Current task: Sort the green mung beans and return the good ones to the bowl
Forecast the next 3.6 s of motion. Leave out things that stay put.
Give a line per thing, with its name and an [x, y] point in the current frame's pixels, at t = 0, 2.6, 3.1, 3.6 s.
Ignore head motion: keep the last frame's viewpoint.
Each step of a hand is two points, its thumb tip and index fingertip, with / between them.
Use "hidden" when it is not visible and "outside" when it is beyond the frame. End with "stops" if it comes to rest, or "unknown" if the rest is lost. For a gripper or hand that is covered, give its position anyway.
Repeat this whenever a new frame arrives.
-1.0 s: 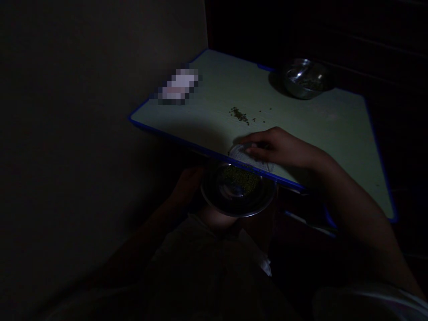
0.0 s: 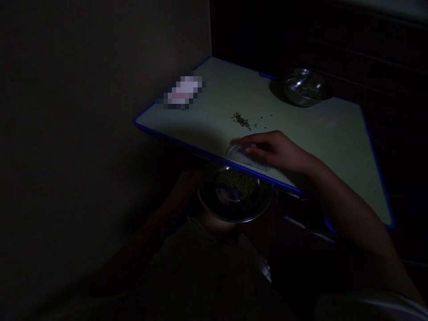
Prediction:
wide shallow steel bowl: [235, 193] [230, 199] [230, 145] [230, 88]
clear plastic protractor: [246, 157] [261, 150] [271, 125] [296, 109]
right hand: [249, 149]/[237, 143] [263, 141]/[261, 140] [280, 115]/[278, 111] [299, 114]/[298, 101]

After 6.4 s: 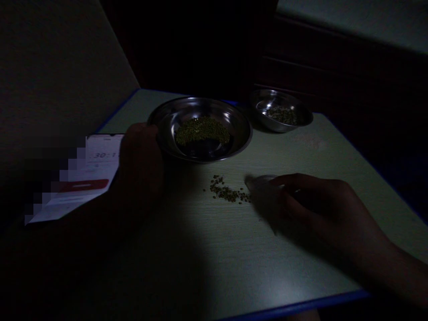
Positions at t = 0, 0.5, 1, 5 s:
clear plastic protractor: [263, 196] [264, 205] [264, 204] [270, 202]
right hand: [281, 198]/[267, 190] [277, 204]/[260, 189] [275, 206]/[260, 193] [288, 208]/[274, 204]

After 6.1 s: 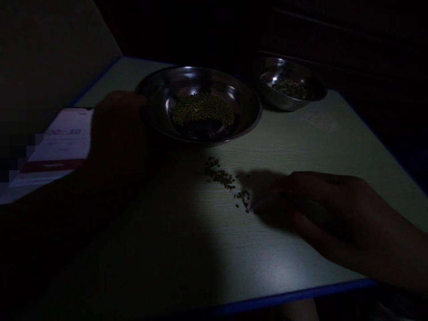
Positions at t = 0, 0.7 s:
clear plastic protractor: [270, 200] [260, 198]
left hand: [153, 110]/[156, 121] [140, 104]/[154, 117]
right hand: [289, 208]/[270, 201] [285, 207]/[261, 197]

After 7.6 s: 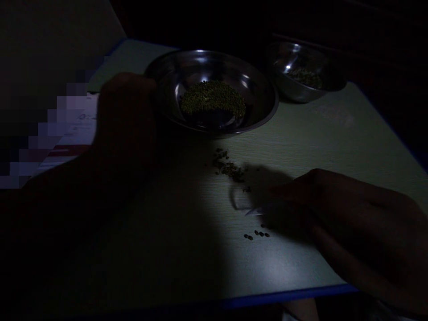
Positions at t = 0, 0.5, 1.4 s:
clear plastic protractor: [259, 203] [272, 185] [271, 177]
right hand: [297, 218]/[271, 207] [291, 203]/[283, 196] [296, 191]/[278, 180]

